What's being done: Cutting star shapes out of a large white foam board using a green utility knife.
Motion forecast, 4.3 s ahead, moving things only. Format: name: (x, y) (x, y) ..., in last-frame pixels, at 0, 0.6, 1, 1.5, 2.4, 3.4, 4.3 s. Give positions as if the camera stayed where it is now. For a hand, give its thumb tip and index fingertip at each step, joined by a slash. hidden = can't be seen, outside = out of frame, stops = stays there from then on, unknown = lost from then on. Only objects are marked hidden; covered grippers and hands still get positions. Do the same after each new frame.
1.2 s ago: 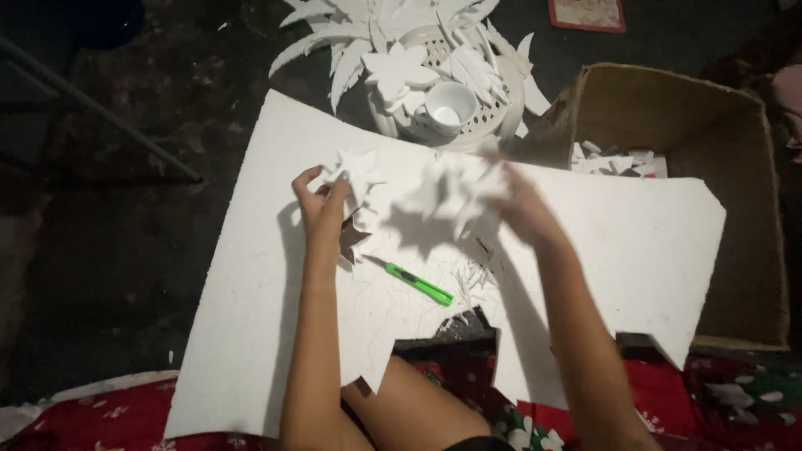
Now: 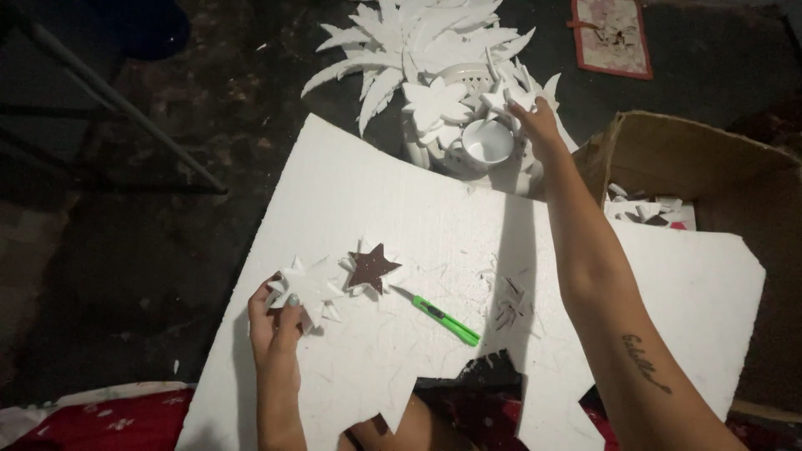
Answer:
large white foam board: (464, 301) (464, 301) (464, 301) (464, 301) (464, 301) (477, 272) (493, 275)
green utility knife: (441, 318) (441, 318) (441, 318) (441, 318) (441, 318) (473, 310) (705, 427)
stack of white foam stars: (307, 288) (316, 327) (316, 341) (315, 336) (466, 93) hidden (516, 114)
foam stars topped with brown star template: (371, 267) (366, 267) (373, 259) (428, 173) hidden hidden hidden
left hand: (294, 307)/(282, 279) (309, 326)/(296, 312) (306, 336)/(298, 327) (306, 347)/(301, 327) (452, 97)/(428, 87) (290, 436)/(287, 407) (293, 435)/(298, 413)
right hand: (512, 105)/(535, 99) (363, 287)/(349, 251) (376, 283)/(363, 237) (430, 191)/(424, 171) (614, 246)/(627, 214) (512, 340)/(514, 326) (689, 439)/(691, 442)

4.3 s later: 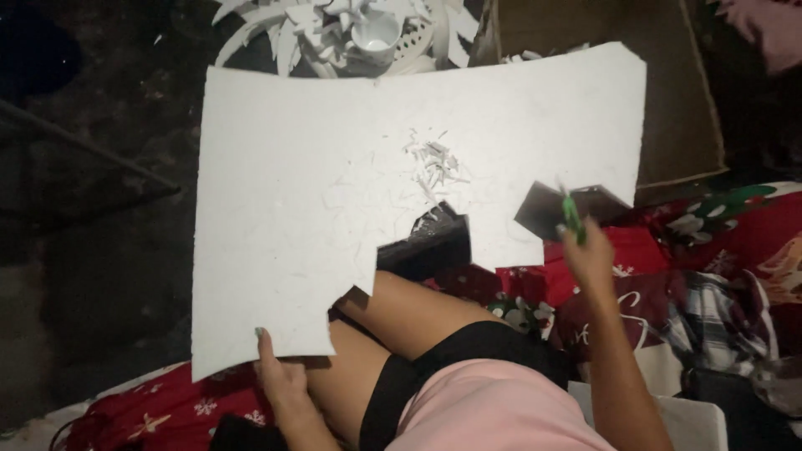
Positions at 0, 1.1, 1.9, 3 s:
large white foam board: (407, 175) (479, 34) (468, 18) (420, 44)
green utility knife: (571, 215) (605, 148) (559, 67) (515, 51)
left hand: (260, 334)/(267, 325) outside (495, 24)/(484, 15) (441, 71)/(421, 54)
right hand: (564, 230)/(570, 233) (586, 156)/(587, 157) (549, 89)/(562, 60) (521, 67)/(516, 62)

